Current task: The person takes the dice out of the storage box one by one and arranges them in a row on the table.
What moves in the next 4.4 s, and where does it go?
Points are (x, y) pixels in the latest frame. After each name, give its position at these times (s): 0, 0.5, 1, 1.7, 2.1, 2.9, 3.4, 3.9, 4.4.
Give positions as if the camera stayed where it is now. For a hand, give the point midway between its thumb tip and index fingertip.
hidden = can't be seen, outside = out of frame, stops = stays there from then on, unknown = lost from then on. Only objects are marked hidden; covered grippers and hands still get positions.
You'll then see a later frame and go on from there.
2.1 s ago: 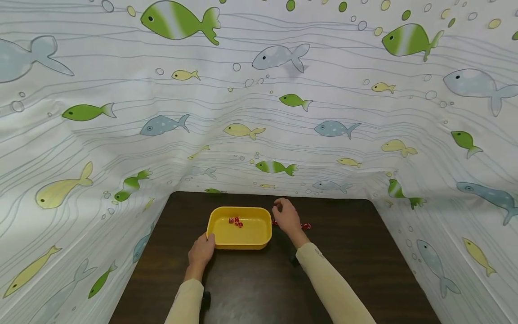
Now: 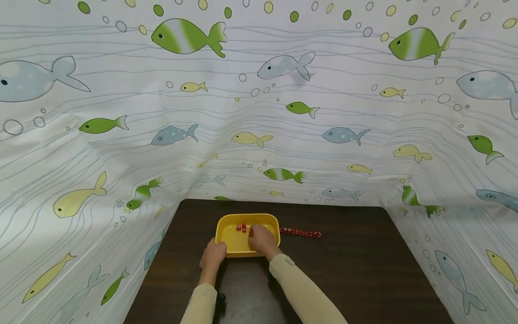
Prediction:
red die: (251, 232) (255, 230) (258, 227) (281, 218) (299, 215) (332, 228) (326, 233) stops
right hand: (245, 241) (247, 236) (251, 227) (273, 220) (290, 218) (326, 230) (323, 235) (322, 236) (326, 235)

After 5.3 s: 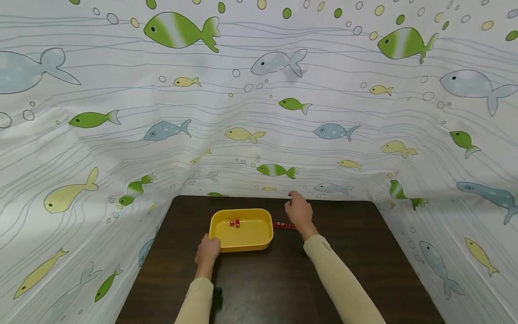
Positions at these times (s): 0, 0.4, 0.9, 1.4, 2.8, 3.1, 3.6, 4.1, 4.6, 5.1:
red die: (237, 221) (237, 221) (237, 221) (237, 221) (243, 221) (247, 216) (254, 212) (268, 208) (286, 203) (311, 207)
right hand: (285, 200) (262, 200) (240, 216) (232, 223) (238, 227) (242, 222) (248, 218) (260, 212) (279, 207) (302, 207)

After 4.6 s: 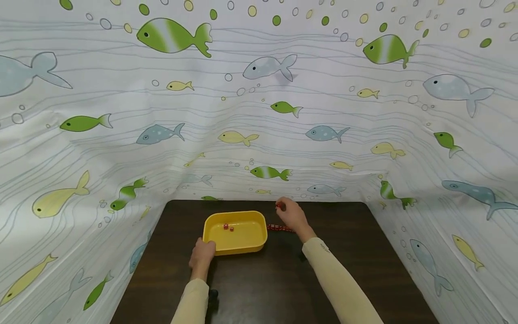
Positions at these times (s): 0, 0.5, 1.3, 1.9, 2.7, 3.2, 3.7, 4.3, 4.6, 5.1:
red die: (280, 205) (304, 209) (323, 221) (314, 226) (315, 227) (312, 231) stops
right hand: (273, 209) (296, 209) (318, 221) (310, 230) (312, 230) (314, 226) (289, 215) (245, 221) (231, 229) (227, 232)

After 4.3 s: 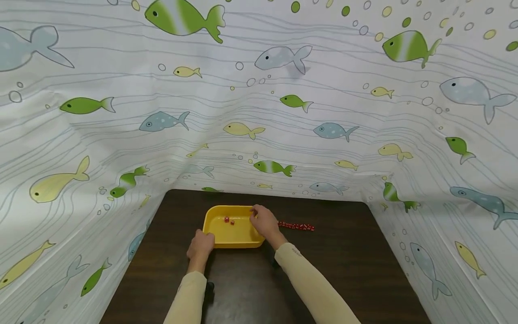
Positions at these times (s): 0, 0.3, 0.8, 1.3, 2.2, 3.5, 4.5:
small red die: (232, 222) (232, 222) (232, 222) (233, 224) (237, 223) (267, 210) (306, 211)
right hand: (247, 215) (232, 222) (228, 226) (227, 232) (231, 229) (261, 211) (300, 212)

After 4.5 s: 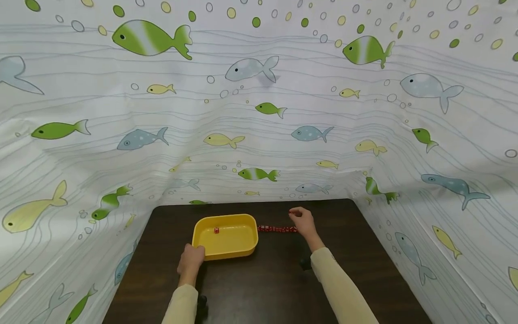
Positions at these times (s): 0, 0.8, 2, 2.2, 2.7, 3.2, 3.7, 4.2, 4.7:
small red die: (291, 213) (309, 222) (305, 228) stops
right hand: (286, 214) (305, 224) (302, 231) (303, 231) (304, 224) (282, 217) (249, 217) (231, 226) (217, 234)

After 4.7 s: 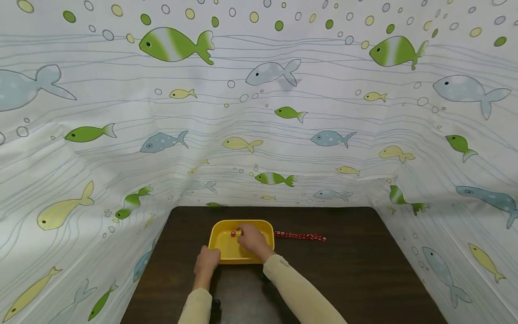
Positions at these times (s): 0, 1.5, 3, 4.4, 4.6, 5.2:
red die: (233, 233) hidden (236, 235) (269, 218) (275, 216) (296, 212)
right hand: (232, 237) (225, 245) (231, 239) (261, 220) (269, 217) (291, 213)

